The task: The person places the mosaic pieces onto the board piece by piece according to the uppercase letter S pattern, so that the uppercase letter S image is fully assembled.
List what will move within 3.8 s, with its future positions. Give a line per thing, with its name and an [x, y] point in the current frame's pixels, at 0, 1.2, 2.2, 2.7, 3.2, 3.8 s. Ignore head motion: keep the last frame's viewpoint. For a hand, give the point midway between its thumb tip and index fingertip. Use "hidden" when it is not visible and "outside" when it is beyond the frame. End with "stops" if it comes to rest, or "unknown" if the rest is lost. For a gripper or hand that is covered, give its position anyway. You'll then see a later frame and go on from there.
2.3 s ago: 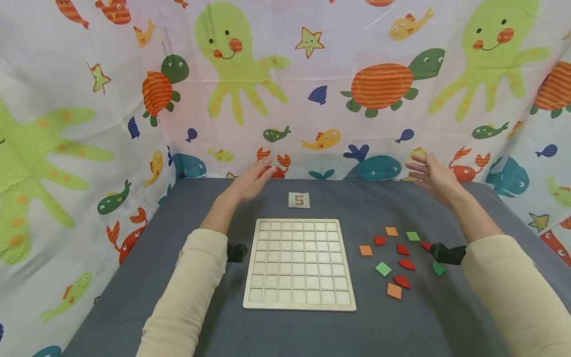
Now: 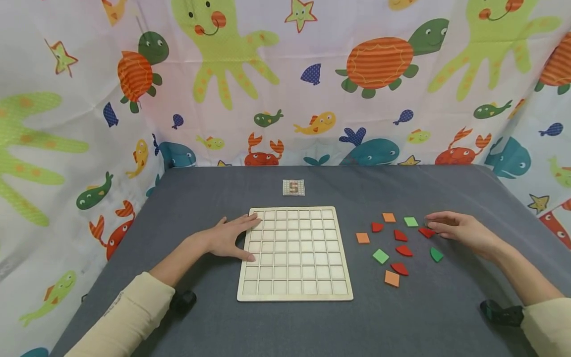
red quarter-circle tile: [426, 232] [423, 232] [426, 230] [417, 217] [394, 214] [362, 215]
right hand: [428, 222] [420, 229] [417, 230] [411, 219] [392, 214] [359, 211]

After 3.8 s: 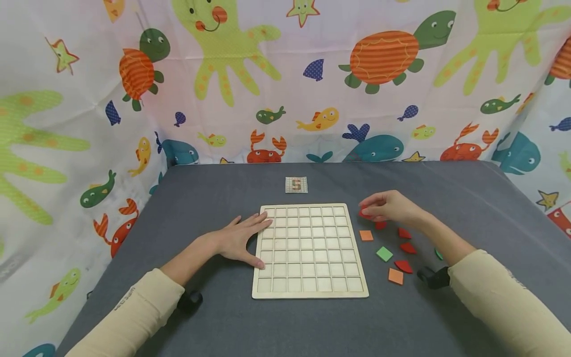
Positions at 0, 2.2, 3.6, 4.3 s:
red quarter-circle tile: [365, 213] [317, 219] stops
right hand: [363, 208] [316, 217] [327, 192] [360, 185]

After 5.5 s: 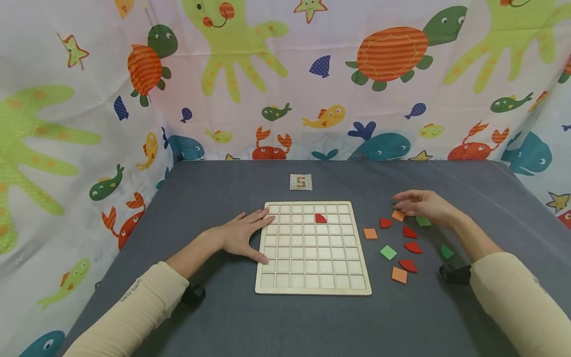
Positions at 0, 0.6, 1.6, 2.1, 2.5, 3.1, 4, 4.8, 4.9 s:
orange square tile: [398, 215] [397, 215] [400, 215] [396, 211] [384, 209] [361, 207] [330, 207] [311, 211] [311, 211]
right hand: [396, 202] [395, 212] [395, 213] [394, 209] [383, 206] [360, 203] [329, 205] [313, 209] [312, 210]

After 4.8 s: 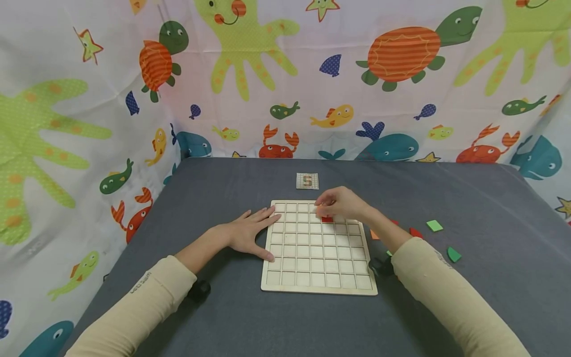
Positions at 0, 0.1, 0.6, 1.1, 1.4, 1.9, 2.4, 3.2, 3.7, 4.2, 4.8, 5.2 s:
right hand: [320, 208] [319, 209] [314, 210] [313, 210] [313, 210] [313, 206] [323, 196] [356, 193] [376, 197] [384, 205] [390, 217] [391, 223]

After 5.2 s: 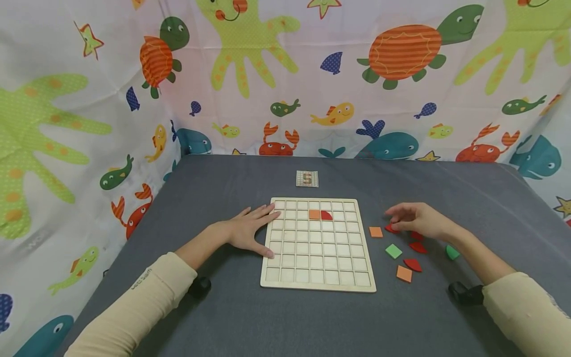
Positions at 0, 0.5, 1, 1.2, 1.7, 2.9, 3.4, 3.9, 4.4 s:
red quarter-circle tile: [392, 228] [391, 228] [393, 226] [393, 221] [385, 211] [348, 209] [333, 209] [318, 210] [308, 210]
right hand: [390, 221] [390, 225] [389, 225] [388, 223] [381, 213] [347, 207] [333, 206] [319, 206] [308, 207]

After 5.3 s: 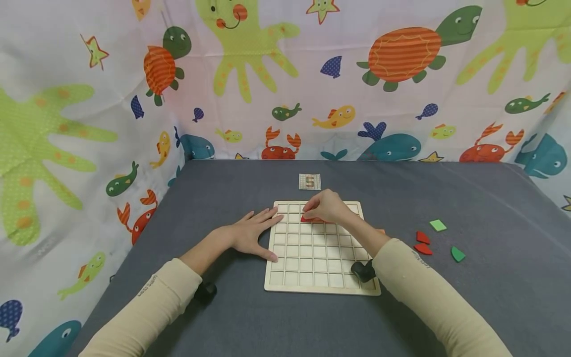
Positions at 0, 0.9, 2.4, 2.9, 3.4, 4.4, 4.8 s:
right hand: [305, 215] [306, 212] [350, 191] [382, 196] [403, 196] [441, 212] [436, 221]

